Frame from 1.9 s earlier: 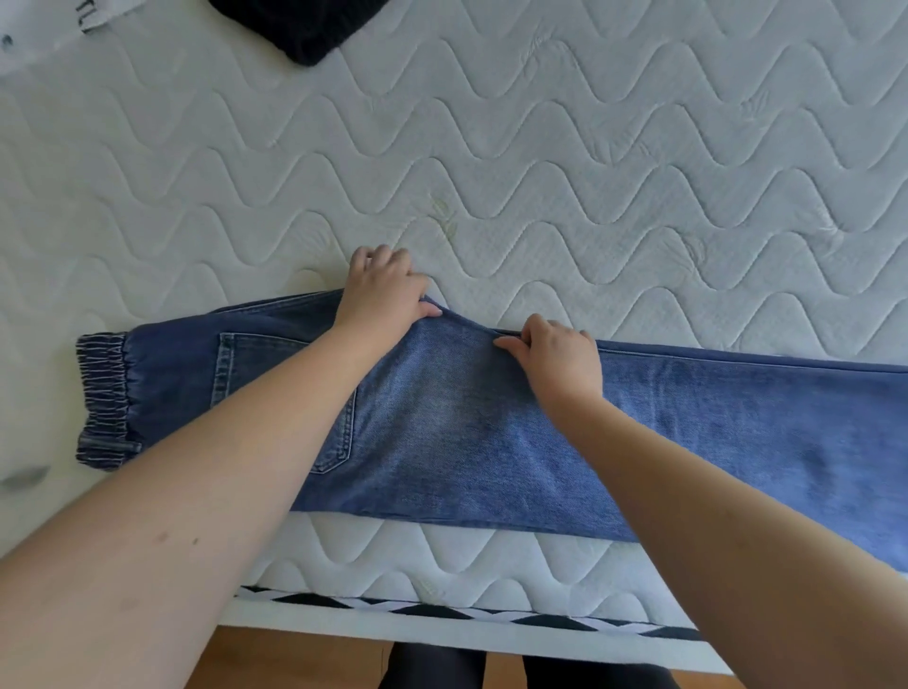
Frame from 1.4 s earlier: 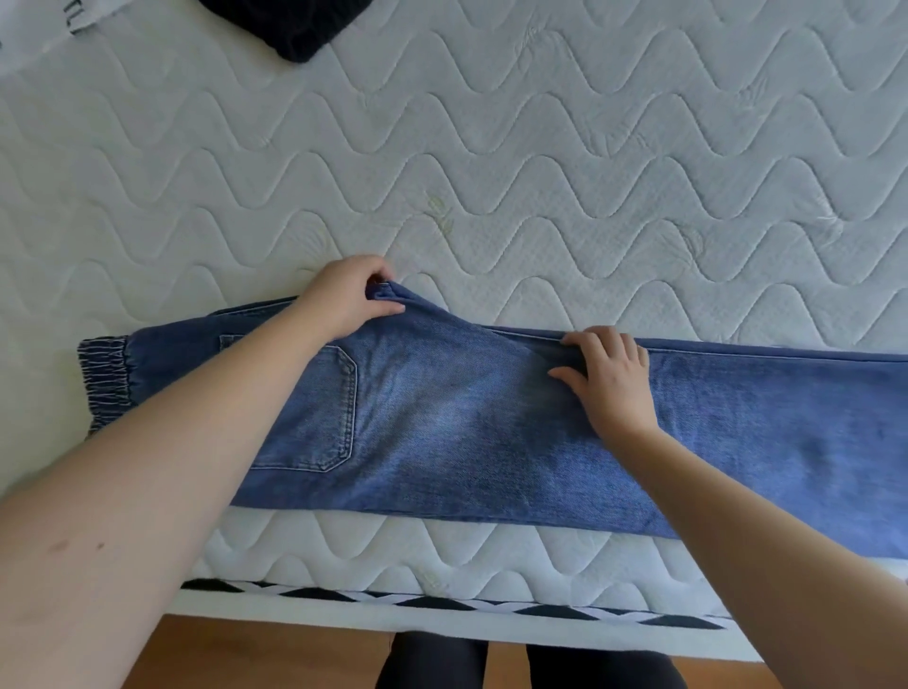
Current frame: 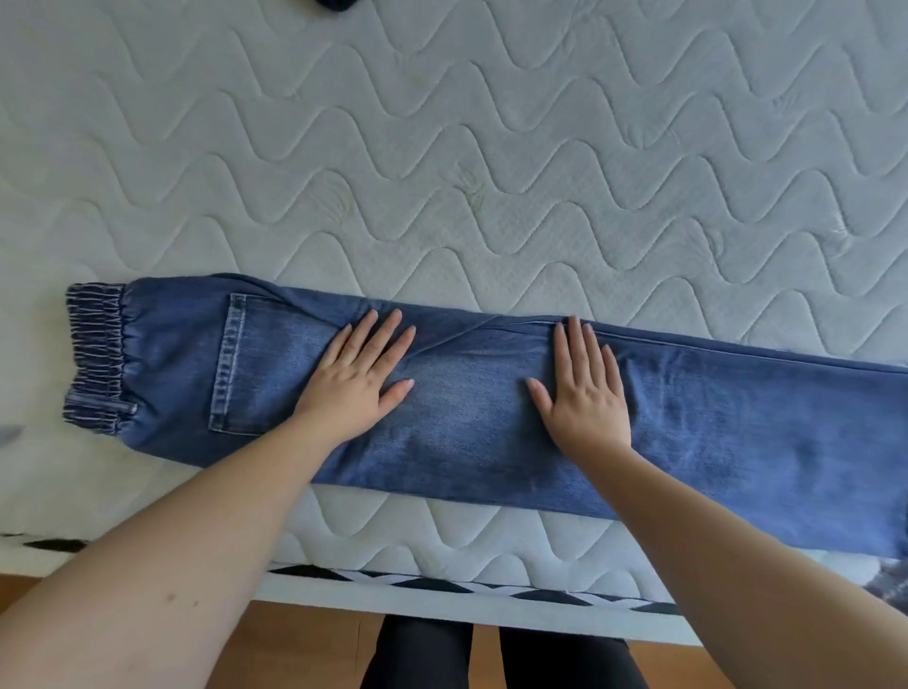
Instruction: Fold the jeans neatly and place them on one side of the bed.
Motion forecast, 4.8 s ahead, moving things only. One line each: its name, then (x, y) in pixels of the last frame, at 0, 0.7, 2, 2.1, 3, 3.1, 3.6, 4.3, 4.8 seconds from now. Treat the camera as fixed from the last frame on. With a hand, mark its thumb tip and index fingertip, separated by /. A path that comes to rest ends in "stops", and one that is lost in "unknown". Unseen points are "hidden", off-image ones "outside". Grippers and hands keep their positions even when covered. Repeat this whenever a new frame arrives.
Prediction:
blue denim jeans: (504, 412) (500, 418) (499, 394) (517, 398) (599, 378) (597, 383) (563, 459) (404, 413) (389, 405)
left hand: (407, 380)/(405, 322) (406, 379)/(404, 323) (676, 448)/(680, 406) (712, 456)/(732, 412) (739, 467)/(792, 409) (737, 466)/(792, 420) (542, 365)/(572, 317) (382, 390)/(391, 338) (375, 367)/(384, 350)
right hand: (533, 378)/(566, 327) (525, 380)/(564, 336) (757, 455)/(783, 417) (781, 465)/(817, 432) outside outside (803, 462)/(843, 398) (460, 413)/(482, 353) (413, 414)/(425, 380)

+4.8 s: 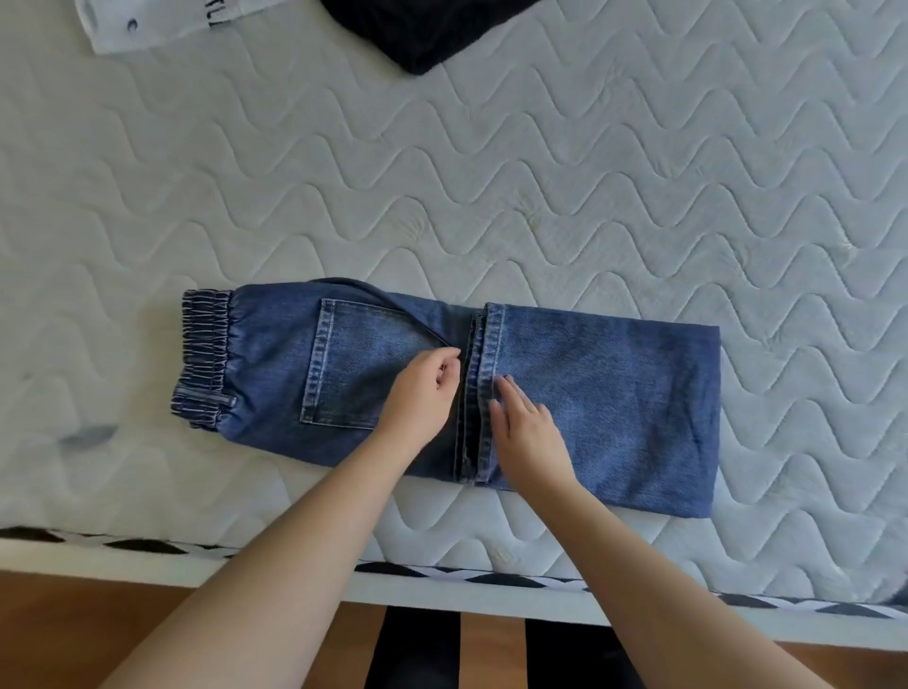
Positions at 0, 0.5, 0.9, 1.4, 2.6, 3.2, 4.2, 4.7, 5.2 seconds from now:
blue denim jeans: (465, 398) (471, 402) (469, 403) (471, 407) (452, 385) (456, 391) (469, 401) (456, 387) (447, 386)
left hand: (455, 361)/(458, 349) (496, 359)/(473, 349) (484, 370)/(468, 340) (497, 334)/(478, 337) (543, 381)/(544, 335) (555, 427)/(555, 377) (455, 372)/(447, 365) (270, 354)/(254, 331) (241, 353)/(231, 347)
right hand: (491, 403)/(495, 375) (493, 486)/(500, 447) (489, 483)/(500, 475) (476, 486)/(491, 484) (663, 396)/(691, 360) (653, 464)/(674, 425) (505, 373)/(497, 334) (496, 329)/(489, 327) (491, 321)/(475, 328)

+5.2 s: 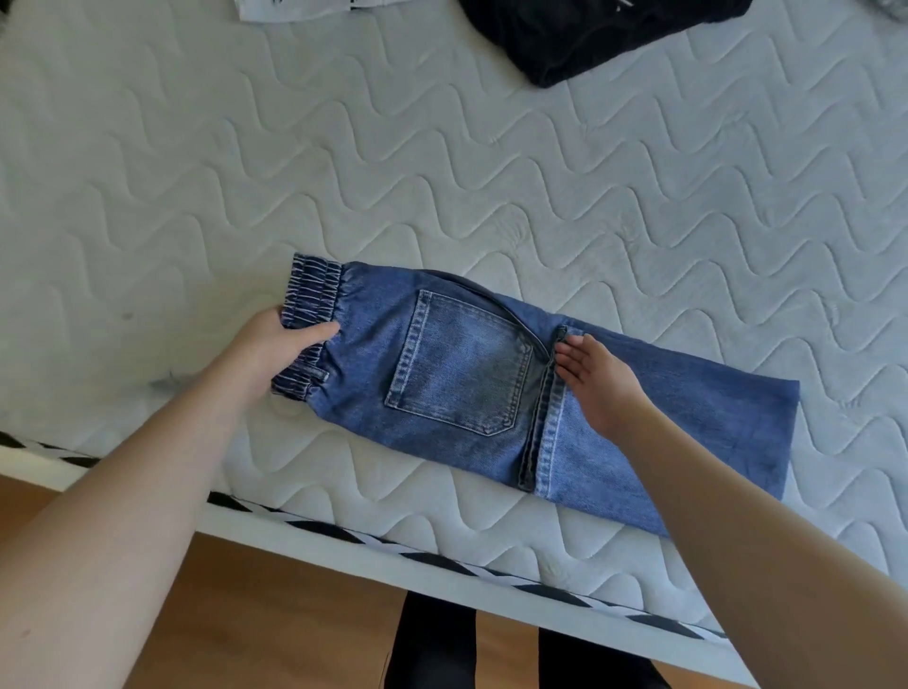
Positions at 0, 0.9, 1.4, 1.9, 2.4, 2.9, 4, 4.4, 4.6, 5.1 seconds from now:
blue denim jeans: (532, 395) (683, 443) (662, 429) (683, 447) (679, 444) (661, 440) (673, 447) (656, 437) (662, 437) (655, 431)
left hand: (342, 329)/(331, 321) (752, 473)/(714, 426) (782, 489)/(732, 458) (671, 367)/(668, 323) (680, 367)/(643, 369) (672, 364)/(643, 359) (686, 407)/(703, 369) (623, 426)/(613, 376) (597, 427)/(590, 383) (568, 459)/(566, 410)
right hand: (580, 339)/(562, 342) (696, 408)/(684, 398) (805, 417)/(741, 415) (765, 444)/(767, 437) (803, 430)/(789, 426) (733, 443)/(803, 431) (720, 418)/(750, 392) (721, 416)/(755, 389) (703, 433)/(734, 396) (623, 458)/(645, 416)

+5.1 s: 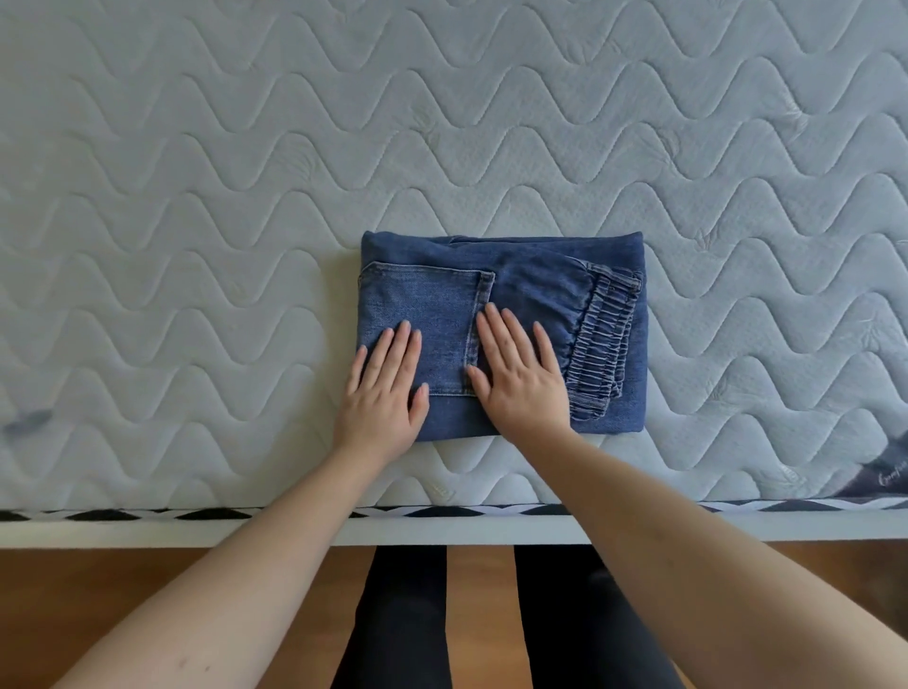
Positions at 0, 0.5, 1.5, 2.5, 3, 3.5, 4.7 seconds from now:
left hand: (419, 383)/(408, 335) (388, 351)/(366, 309) (412, 337)/(366, 294) unknown
right hand: (473, 365)/(490, 316) (550, 343)/(571, 284) (564, 335)/(606, 301) unknown

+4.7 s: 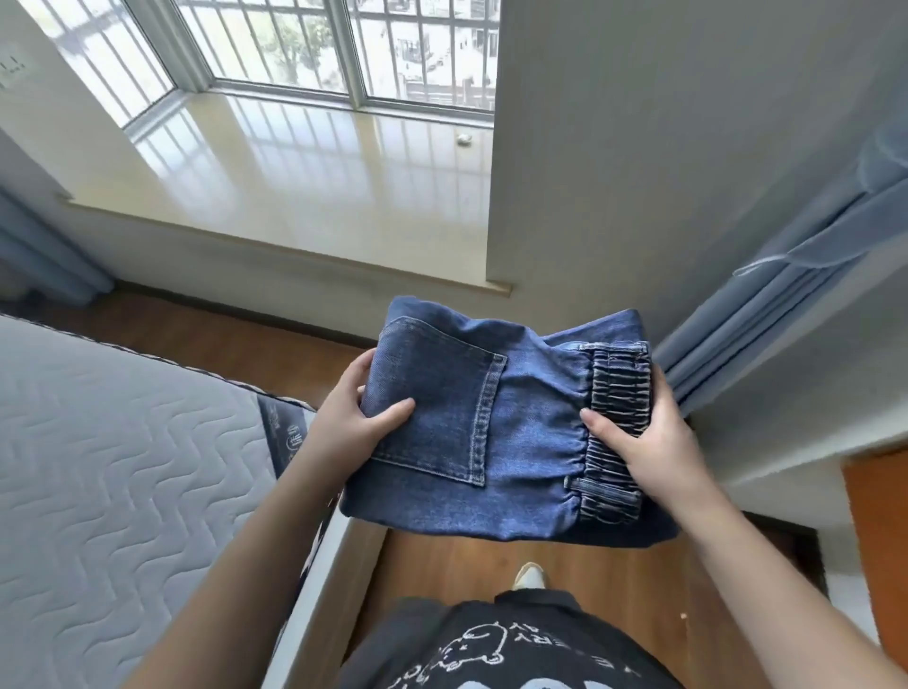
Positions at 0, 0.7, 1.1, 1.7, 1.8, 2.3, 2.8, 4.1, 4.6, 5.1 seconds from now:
blue denim jeans: (508, 429) (366, 273) (316, 221) (240, 189) (218, 193) (117, 210) (48, 212) outside outside (21, 393)
left hand: (414, 403)/(392, 348) (287, 281)/(259, 261) (247, 239)/(216, 231) (185, 222)/(150, 228) (167, 230)/(131, 235) (72, 265)/(29, 263) (25, 277)/outside outside (7, 357)/(39, 371) (78, 360)/(93, 366)
right hand: (583, 411)/(624, 356) (413, 238)/(428, 189) (353, 194)/(363, 143) (271, 173)/(267, 136) (250, 175)/(243, 139) (149, 190)/(138, 162) (75, 199)/(52, 178) outside outside outside

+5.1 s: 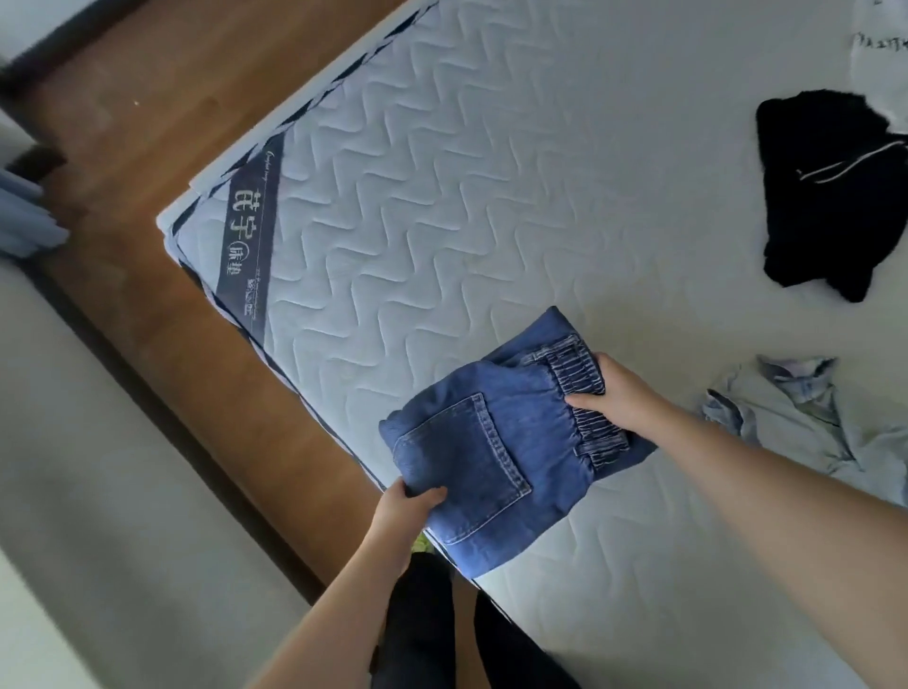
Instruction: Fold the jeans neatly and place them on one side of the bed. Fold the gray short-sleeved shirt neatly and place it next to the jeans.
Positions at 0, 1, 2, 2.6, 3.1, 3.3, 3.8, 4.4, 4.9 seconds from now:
blue denim jeans: (511, 440) (498, 435) (504, 438) (510, 438) (504, 436) (506, 438) (530, 459) stops
left hand: (445, 492)/(436, 481) (423, 448)/(409, 449) (504, 506)/(480, 470) (506, 407)/(504, 372) (498, 407)/(501, 370) (502, 407)/(504, 371) (600, 466)/(605, 426) outside/(821, 664) outside
right hand: (563, 402)/(574, 366) (535, 374)/(568, 353) (542, 425)/(557, 390) (552, 385)/(567, 357) (558, 382)/(574, 360) (559, 380)/(573, 359) (729, 531)/(735, 505) outside outside

